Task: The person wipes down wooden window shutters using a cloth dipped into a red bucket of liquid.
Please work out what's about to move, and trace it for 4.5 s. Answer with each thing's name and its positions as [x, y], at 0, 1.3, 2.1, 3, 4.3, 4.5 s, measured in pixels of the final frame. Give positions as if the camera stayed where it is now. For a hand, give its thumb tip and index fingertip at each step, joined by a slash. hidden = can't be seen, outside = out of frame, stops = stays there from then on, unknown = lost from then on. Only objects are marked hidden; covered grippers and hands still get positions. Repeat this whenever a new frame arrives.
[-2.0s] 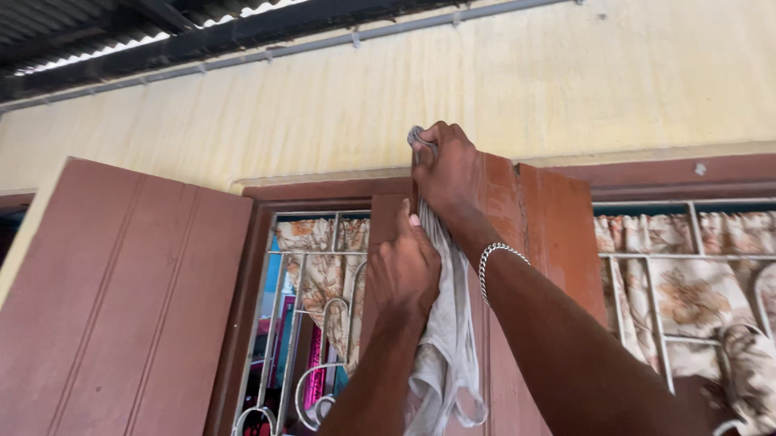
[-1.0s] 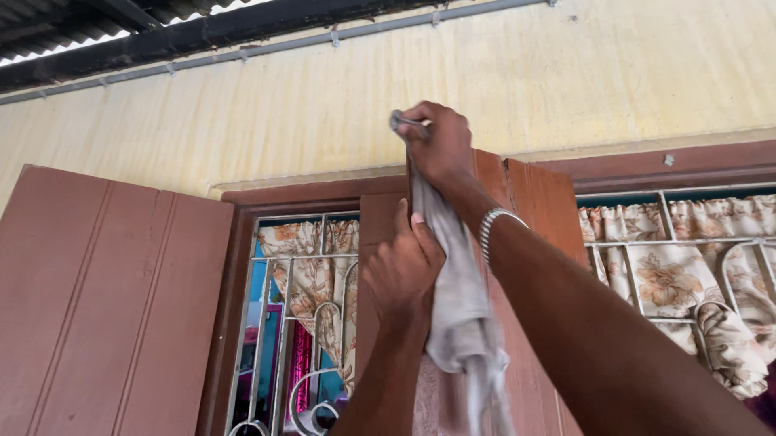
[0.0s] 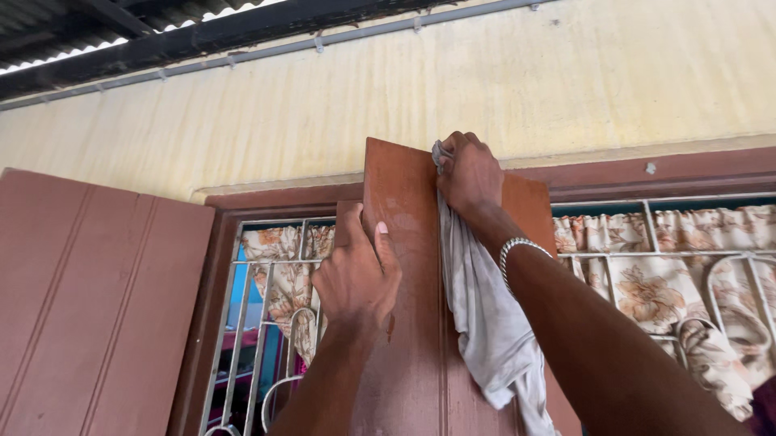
grey-white cloth: [487, 305] [476, 357] [521, 382] outside outside outside
brown wooden window shutter: [443, 303] [474, 316] [479, 328] [476, 380] [467, 387] [470, 363]
left hand: [382, 229]/[355, 207] [399, 227]/[377, 213] [389, 232]/[371, 230] [441, 283]/[442, 245] [450, 292]/[442, 270] [442, 289]/[433, 273]
right hand: [448, 167]/[448, 157] [476, 229]/[469, 203] [485, 243]/[474, 236] outside outside outside

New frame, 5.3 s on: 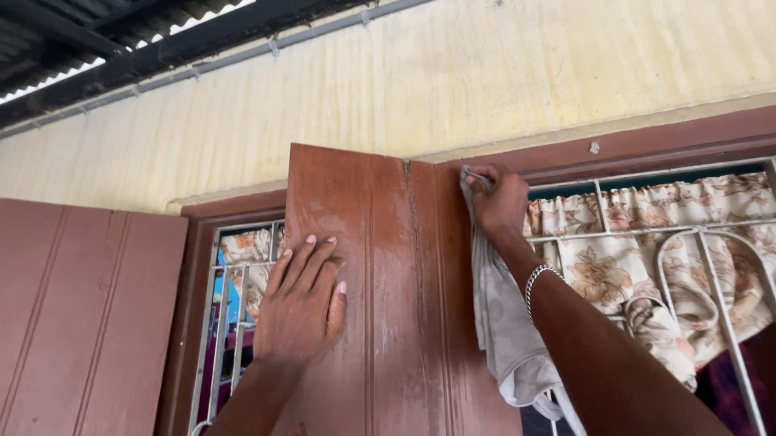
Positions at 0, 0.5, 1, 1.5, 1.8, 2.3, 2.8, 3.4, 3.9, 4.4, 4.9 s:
grey-white cloth: [507, 315] [489, 311] [468, 323] [477, 325] [467, 305] [447, 287] [463, 296] [495, 340] [502, 368] [521, 425] outside
brown wooden window shutter: [388, 309] [380, 290] [380, 296] [390, 304] [391, 291] [390, 271] [394, 272] [403, 317] [409, 378] [413, 416] outside
left hand: [338, 289]/[337, 266] [300, 265]/[283, 264] [294, 252]/[298, 281] [356, 224]/[341, 172] [379, 245]/[363, 191] [381, 239]/[363, 186] [386, 237]/[369, 181] [385, 222]/[367, 173] [396, 230]/[376, 192] [401, 266]/[373, 275] [417, 356]/[397, 313]
right hand: [468, 180]/[471, 174] [465, 172]/[464, 164] [449, 205]/[444, 188] [456, 189]/[456, 180] [443, 176]/[440, 168] [435, 164]/[440, 156] [443, 171]/[446, 162] [459, 205]/[460, 194] [476, 226]/[478, 216] [493, 276]/[500, 281] [526, 425]/[521, 415]

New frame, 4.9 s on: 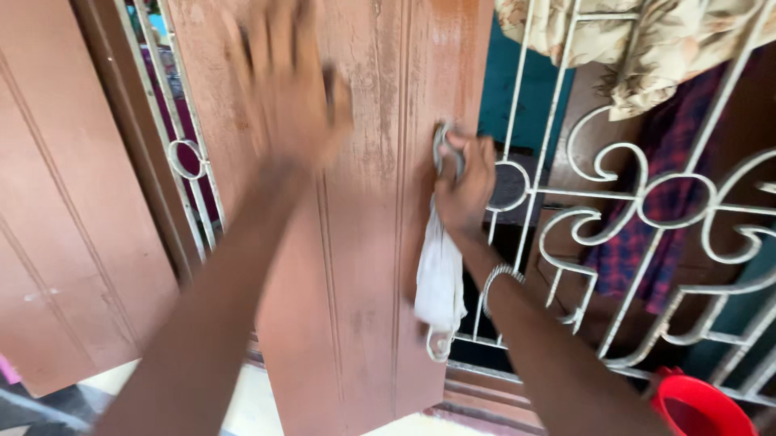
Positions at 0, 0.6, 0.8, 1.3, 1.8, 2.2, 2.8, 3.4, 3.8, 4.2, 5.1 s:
grey-white cloth: [440, 266] [392, 375] [368, 384] [296, 432] [330, 398] [335, 396] outside outside outside [250, 427] [278, 397]
brown wooden window shutter: [352, 170] [331, 195] [344, 222] [355, 212] [353, 219] [347, 217] [349, 228] [331, 249] [327, 242] [327, 225] [345, 207]
left hand: [337, 85]/[309, 27] [249, 293]/[210, 287] [261, 304]/[220, 293] [269, 324]/[266, 316] [268, 323]/[268, 316] [262, 317]/[260, 308] [265, 309]/[264, 297] [235, 327]/[236, 309] [224, 331]/[225, 316] [217, 333]/[224, 316] [235, 326]/[234, 308]
right hand: [449, 151]/[446, 143] [424, 282]/[426, 274] [389, 309]/[396, 302] [314, 331]/[322, 324] [382, 300]/[393, 298] [352, 317]/[362, 309] [382, 361]/[390, 351] [335, 353]/[344, 345] [239, 337]/[240, 329] [300, 311]/[305, 307] [323, 281]/[329, 275]

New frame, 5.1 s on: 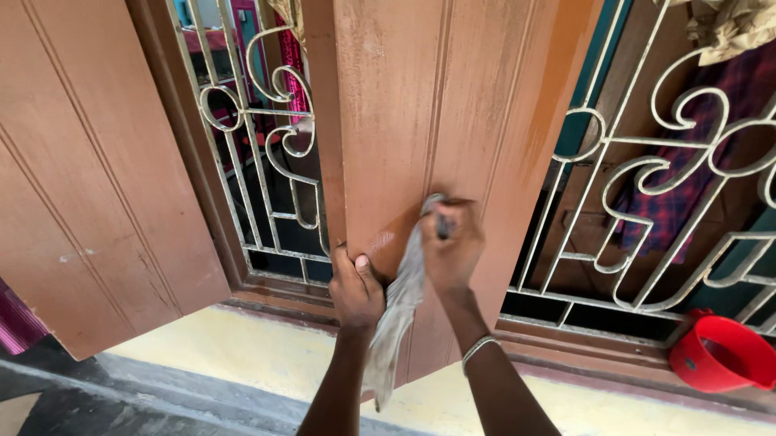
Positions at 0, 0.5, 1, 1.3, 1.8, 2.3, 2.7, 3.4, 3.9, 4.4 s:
grey-white cloth: [399, 309] [443, 287] [430, 296] [426, 301] [462, 275] [450, 265] [419, 264] [513, 232] [506, 235] [516, 233]
brown wooden window shutter: [446, 151] [442, 148] [447, 117] [445, 113] [444, 101] [446, 94] [440, 87] [448, 72] [438, 79] [441, 85]
left hand: [361, 253]/[351, 241] [359, 239]/[355, 230] [379, 139]/[332, 88] [378, 146]/[332, 95] [406, 176]/[414, 127] [412, 172]/[417, 117] [412, 168]/[416, 116] [412, 169]/[416, 122] [403, 167]/[409, 120] [405, 168]/[411, 121]
right hand: [428, 216]/[434, 210] [448, 203]/[453, 199] [445, 199]/[449, 194] [410, 200]/[411, 194] [494, 178]/[495, 173] [454, 174]/[460, 161] [452, 172]/[454, 159] [535, 160]/[541, 149] [513, 152]/[516, 144] [547, 156]/[553, 148]

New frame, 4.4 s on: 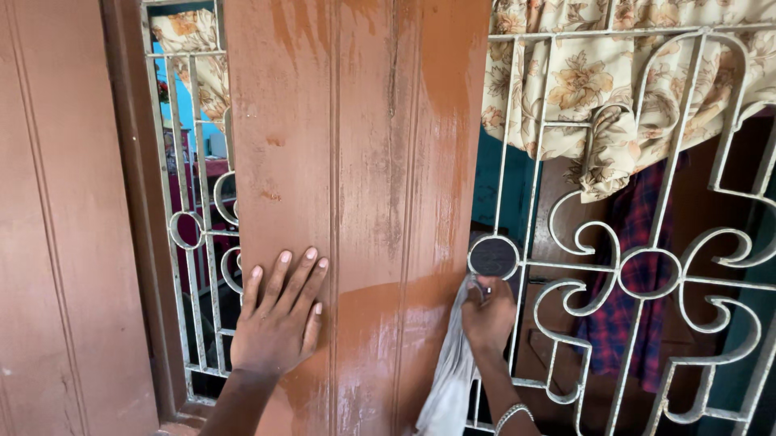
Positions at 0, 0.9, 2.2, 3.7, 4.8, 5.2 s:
grey-white cloth: [451, 375] [343, 409] outside outside outside outside
brown wooden window shutter: [352, 230] [348, 231] [366, 243] [364, 251] [372, 280] [372, 280]
left hand: [315, 307]/[320, 262] [316, 306]/[316, 261] [259, 306]/[271, 282] [261, 307]/[272, 290] [463, 420]/[467, 432] outside
right hand: [475, 291]/[481, 284] [355, 316]/[348, 300] [261, 349]/[265, 332] [264, 401]/[255, 383] outside/[487, 428] outside

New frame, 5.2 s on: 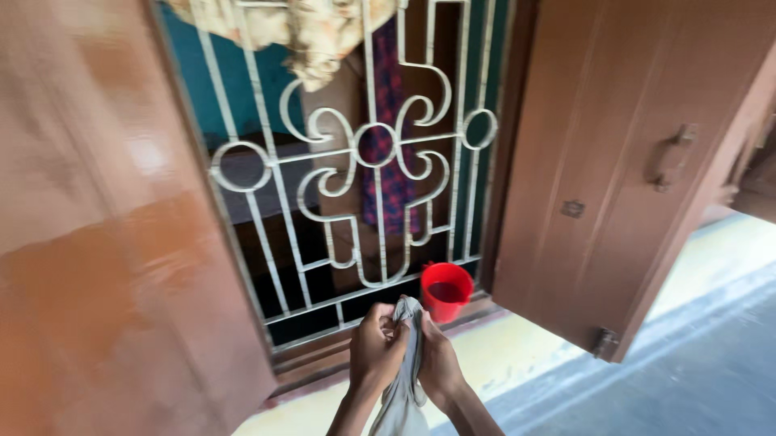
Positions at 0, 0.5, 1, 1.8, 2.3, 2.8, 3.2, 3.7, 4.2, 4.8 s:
grey-white cloth: [403, 375] [491, 370] [452, 326] [448, 304] [449, 302] [450, 303] [447, 305] [445, 316] [441, 320] [430, 314]
left hand: [408, 322]/[399, 315] [447, 293]/[442, 288] [410, 257]/[409, 255] [412, 267]/[411, 272] [417, 266]/[422, 276] [422, 270]/[425, 270] [415, 269]/[421, 262] [416, 277]/[423, 267] [411, 278]/[418, 270] [405, 255]/[407, 255]
right hand: [424, 316]/[403, 309] [471, 308]/[470, 281] [433, 294]/[414, 287] [432, 280]/[424, 270] [429, 270]/[420, 256] [426, 266]/[422, 260] [426, 262]/[430, 276] [430, 263]/[428, 274] [424, 280]/[422, 291] [421, 281]/[416, 272]

